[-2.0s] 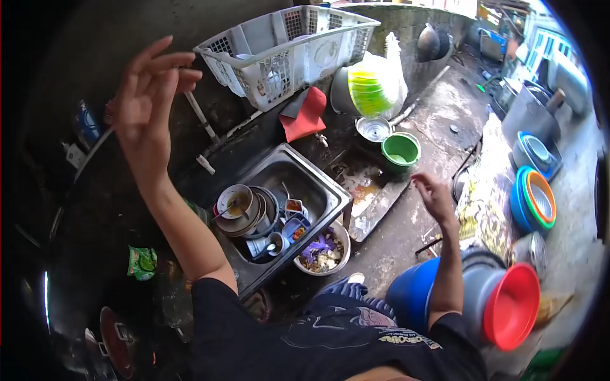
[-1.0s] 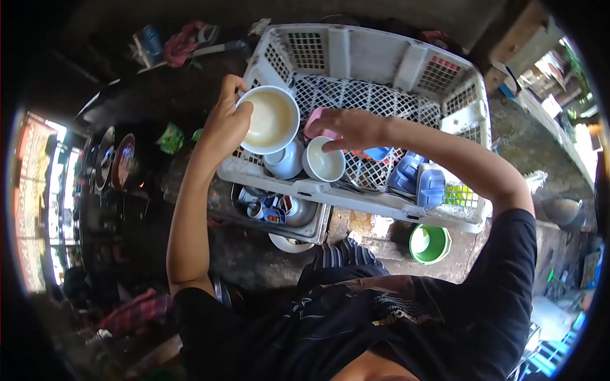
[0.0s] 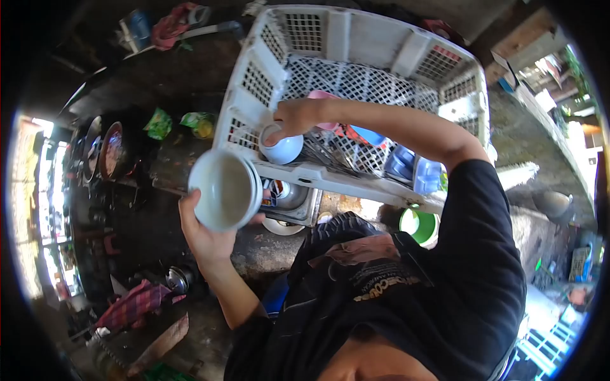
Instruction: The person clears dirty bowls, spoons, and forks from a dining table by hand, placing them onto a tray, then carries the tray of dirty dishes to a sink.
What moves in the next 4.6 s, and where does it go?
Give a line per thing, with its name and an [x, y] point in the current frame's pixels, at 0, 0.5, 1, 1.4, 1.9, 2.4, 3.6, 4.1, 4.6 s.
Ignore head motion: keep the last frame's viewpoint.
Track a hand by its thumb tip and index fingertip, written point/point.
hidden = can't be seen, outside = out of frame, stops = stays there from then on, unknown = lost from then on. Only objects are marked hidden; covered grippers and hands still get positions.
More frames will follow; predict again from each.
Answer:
white ceramic bowl: [234, 190] [312, 229] [322, 224] [340, 237] [349, 236] [339, 227] [338, 228] stops
white ceramic bowl: [222, 190] [311, 230] [322, 225] [340, 238] [346, 241] [336, 233] [334, 234] stops
white ceramic bowl: [281, 144] [288, 142] [303, 141] [378, 172] [349, 244] [339, 234] [334, 237] stops
white divided sauce dish: [428, 176] [428, 176] [428, 176] [428, 176] [430, 174] [400, 87] hidden hidden hidden
blue divided sauce dish: hidden hidden hidden hidden hidden [429, 170] [395, 94] stops
blue divided sauce dish: [401, 163] [401, 163] [401, 163] [401, 163] [401, 163] [401, 163] [401, 163] [408, 158] [416, 149]
left hand: [193, 188]/[228, 163] [285, 210]/[316, 204] [294, 201]/[326, 200] [295, 199]/[332, 198] [316, 215]/[355, 217] [300, 209]/[342, 212] [303, 217]/[344, 211] [296, 219]/[341, 213] [289, 215]/[337, 213]
right hand: [273, 143]/[282, 125] [306, 143]/[294, 128] [315, 133]/[314, 117] [374, 150]/[360, 142] [418, 165]/[427, 153] [418, 100]/[421, 97] [410, 112]/[413, 109] [408, 156]/[409, 141] [421, 146]/[418, 118]

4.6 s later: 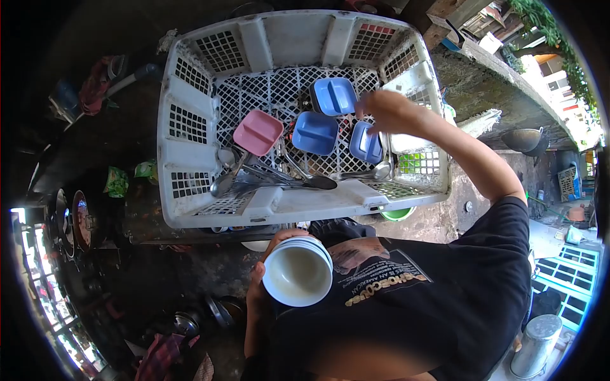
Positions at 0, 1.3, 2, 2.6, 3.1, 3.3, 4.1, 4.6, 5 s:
white ceramic bowl: [300, 259] [289, 264] [293, 265] [295, 264] [289, 264] [289, 267] [259, 107] [208, 133] [120, 229]
white ceramic bowl: [298, 267] [288, 272] [293, 272] [294, 273] [288, 273] [287, 278] [231, 115] [176, 146] [112, 259]
white ceramic bowl: [296, 274] [288, 278] [292, 280] [294, 281] [286, 283] [284, 289] [199, 123] [149, 161] [105, 279]
pink divided sauce dish: [258, 132] [258, 132] [258, 132] [252, 135] [336, 95] [337, 96] [291, 119] [252, 138] [157, 204]
white divided sauce dish: hidden hidden hidden hidden hidden hidden hidden [284, 138] [183, 175]
blue divided sauce dish: [315, 133] [329, 91] [294, 144] hidden hidden hidden hidden [276, 137] [168, 194]
blue divided sauce dish: [335, 96] [335, 96] [335, 96] [335, 96] hidden hidden hidden hidden [178, 184]
blue divided sauce dish: [367, 142] [326, 92] [326, 92] [326, 92] hidden hidden hidden hidden [172, 188]
left hand: [250, 265]/[300, 240] [247, 269]/[298, 237] [248, 272]/[298, 239] [250, 284]/[289, 242] [256, 289]/[283, 239] [252, 297]/[279, 239] [179, 128]/[226, 86] [159, 148]/[199, 114] [109, 233]/[123, 188]
right hand: [371, 137]/[361, 107] [333, 68]/[333, 64] [292, 124]/[287, 121] [246, 119]/[242, 113] [339, 74]/[334, 60] [343, 96]/[330, 73] [265, 98]/[284, 92] [377, 122]/[382, 115] [338, 79]/[334, 69]

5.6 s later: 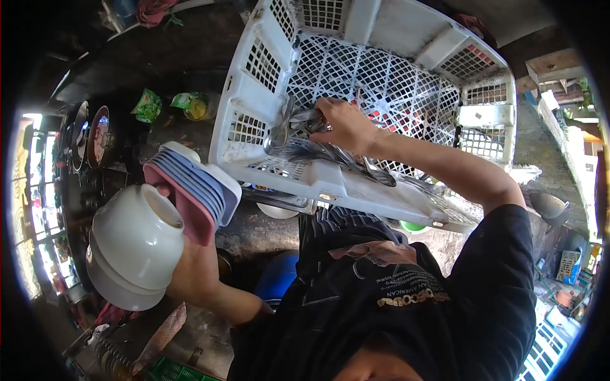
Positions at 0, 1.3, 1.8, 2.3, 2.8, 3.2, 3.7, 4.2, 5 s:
white ceramic bowl: [139, 233] [140, 232] [136, 230] [134, 229] [138, 221] [141, 231] [143, 235] [143, 238] [143, 242]
white ceramic bowl: [129, 266] [129, 261] [124, 260] [121, 258] [122, 251] [125, 262] [126, 265] [128, 268] [130, 273]
white ceramic bowl: [121, 286] [121, 281] [116, 279] [114, 277] [114, 273] [116, 284] [118, 288] [120, 291] [124, 296]
blue divided sauce dish: [193, 191] [191, 194] [186, 193] [180, 194] [187, 188] [190, 196] [191, 200] stops
blue divided sauce dish: [202, 182] [199, 183] [194, 181] [192, 183] [205, 176] [207, 187] [211, 191] [208, 191] [205, 191]
bunch of metal spoons and forks: [310, 129] [313, 101] [301, 144] [360, 59] [404, 153] [396, 168] [443, 145] [423, 173] [397, 119]
left hand: [131, 238]/[145, 189] [130, 236]/[142, 195] [127, 231]/[140, 190] [131, 228]/[142, 180] [132, 219]/[154, 163] [138, 232]/[156, 177] [137, 235]/[157, 177] unknown
right hand: [315, 136]/[325, 115] [322, 112]/[329, 105] [309, 157]/[306, 141] [349, 44]/[341, 52] [412, 173]/[411, 163] [408, 182]/[411, 181] [431, 152]/[432, 159] [437, 172]/[436, 172] [408, 148]/[414, 137]

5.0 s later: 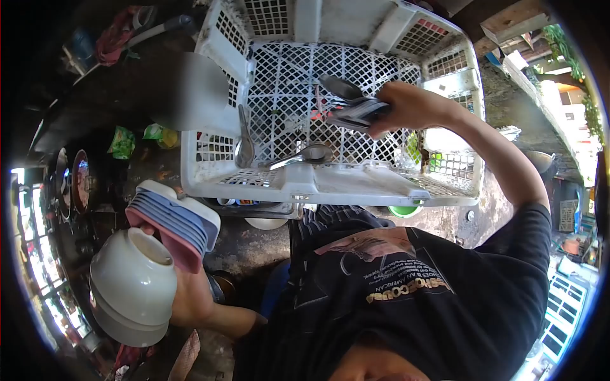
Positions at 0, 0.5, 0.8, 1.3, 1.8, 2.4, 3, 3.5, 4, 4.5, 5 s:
white ceramic bowl: [134, 272] [139, 291] [144, 291] [141, 291] [139, 289] [138, 292] [146, 299] [147, 300] [155, 316] [167, 332] [210, 330]
white ceramic bowl: [129, 304] [136, 322] [141, 323] [138, 322] [135, 321] [134, 322] [141, 327] [140, 326] [151, 337] [164, 347] [213, 341]
white ceramic bowl: [127, 327] [134, 344] [139, 344] [136, 343] [133, 341] [131, 343] [138, 344] [136, 342] [147, 350] [162, 358] [214, 351]
pink divided sauce dish: [167, 240] [171, 257] [176, 256] [173, 255] [169, 255] [168, 257] [173, 265] [173, 266] [173, 286] [174, 305] [216, 319]
white divided sauce dish: [189, 204] [186, 219] [191, 218] [188, 218] [184, 218] [179, 220] [182, 227] [179, 228] [176, 255] [174, 285] [217, 312]
blue divided sauce dish: [173, 226] [175, 242] [180, 241] [177, 240] [173, 240] [171, 242] [175, 250] [173, 250] [173, 274] [174, 295] hidden
blue divided sauce dish: [181, 213] [181, 230] [186, 228] [183, 228] [179, 228] [175, 230] [179, 238] [177, 238] [175, 264] [174, 289] hidden
blue divided sauce dish: [177, 219] [178, 236] [183, 235] [180, 234] [176, 234] [173, 236] [177, 244] [175, 244] [174, 269] [174, 292] hidden
bunch of metal spoons and forks: [355, 108] [310, 92] [316, 102] [312, 129] [304, 149] [310, 88] [313, 93] [261, 147] [252, 152] [257, 135] [354, 49]
left hand: [132, 272]/[134, 220] [149, 285]/[136, 249] [131, 302]/[134, 256] [142, 302]/[136, 256] [139, 304]/[133, 257] [158, 288]/[136, 250] [174, 268]/[142, 259] [175, 270]/[145, 256] [167, 295]/[149, 287] [165, 339]/[154, 308] [212, 345]/[202, 331]
right hand: [373, 133]/[377, 122] [315, 117]/[308, 112] [325, 123]/[326, 111] [326, 134]/[310, 120] [316, 156]/[319, 139] [319, 91]/[310, 80] [327, 87]/[312, 77] [264, 135]/[239, 145] [261, 141]/[230, 145] [266, 127]/[250, 124] [339, 86]/[324, 68]

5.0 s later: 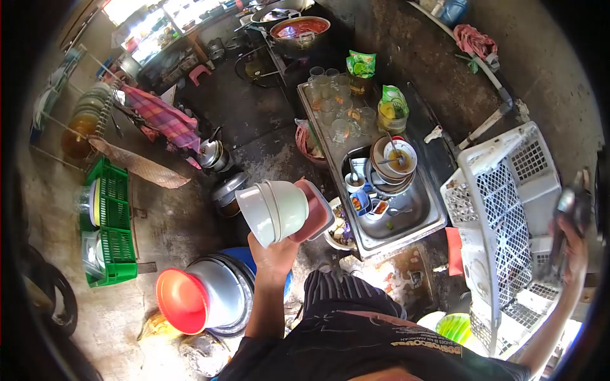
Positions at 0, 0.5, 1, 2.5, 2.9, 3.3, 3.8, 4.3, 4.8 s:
white ceramic bowl: [289, 207] [237, 216] [191, 181] [175, 56] [167, 55] [156, 54] [150, 42] [146, 25] [149, 21]
white ceramic bowl: [271, 212] [229, 221] [187, 186] [173, 59] [165, 57] [154, 56] [148, 44] [144, 26] [148, 21]
white ceramic bowl: [254, 216] [220, 225] [181, 191] [170, 61] [163, 59] [153, 57] [146, 45] [142, 27] [147, 22]
pink divided sauce dish: [313, 211] [249, 218] [200, 176] [179, 54] [170, 53] [159, 52] [153, 41] [148, 26] [151, 23]
white divided sauce dish: [327, 211] [258, 217] hidden [181, 52] [172, 51] [161, 51] [155, 40] [151, 26] [153, 23]
bunch of metal spoons and forks: [569, 224] [376, 254] [249, 147] [209, 42] [189, 41] [183, 41] [175, 38] [178, 36] [174, 36]
left hand: [265, 211]/[279, 195] [241, 228]/[237, 217] [182, 191]/[187, 181] [171, 60]/[173, 58] [163, 58]/[164, 57] [153, 56]/[154, 56] [147, 44]/[148, 43] [143, 27]/[146, 25] [147, 22]/[149, 21]
right hand: [556, 228]/[555, 218] [365, 239]/[368, 232] [243, 146]/[245, 147] [206, 42]/[206, 45] [188, 42]/[187, 43] [181, 42]/[181, 44] [174, 38]/[174, 39] stops

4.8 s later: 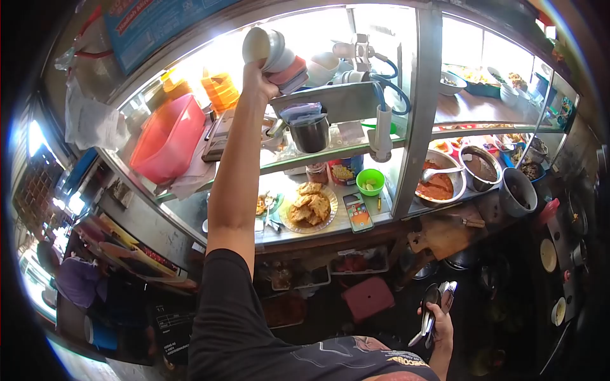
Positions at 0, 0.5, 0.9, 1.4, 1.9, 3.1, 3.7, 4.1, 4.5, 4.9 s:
white ceramic bowl: [278, 54] [329, 54] [332, 71] hidden hidden hidden hidden hidden hidden hidden
white ceramic bowl: [269, 50] [329, 51] [337, 68] hidden hidden hidden hidden hidden hidden hidden
white ceramic bowl: [257, 48] [329, 46] [342, 65] hidden hidden hidden hidden hidden hidden hidden
pink divided sauce dish: [287, 70] [310, 74] hidden hidden hidden hidden hidden hidden hidden hidden
bunch of metal spoons and forks: [434, 311] [433, 305] [433, 310] [426, 292] [319, 364] hidden hidden hidden hidden hidden
left hand: [263, 50]/[277, 48] [322, 46]/[321, 52] [337, 49]/[330, 54] [290, 61]/[288, 60] [306, 373]/[307, 360] unknown
right hand: [430, 303]/[427, 301] [428, 300]/[429, 294] [429, 305]/[430, 299] [420, 287]/[416, 284] [312, 369]/[310, 363] unknown

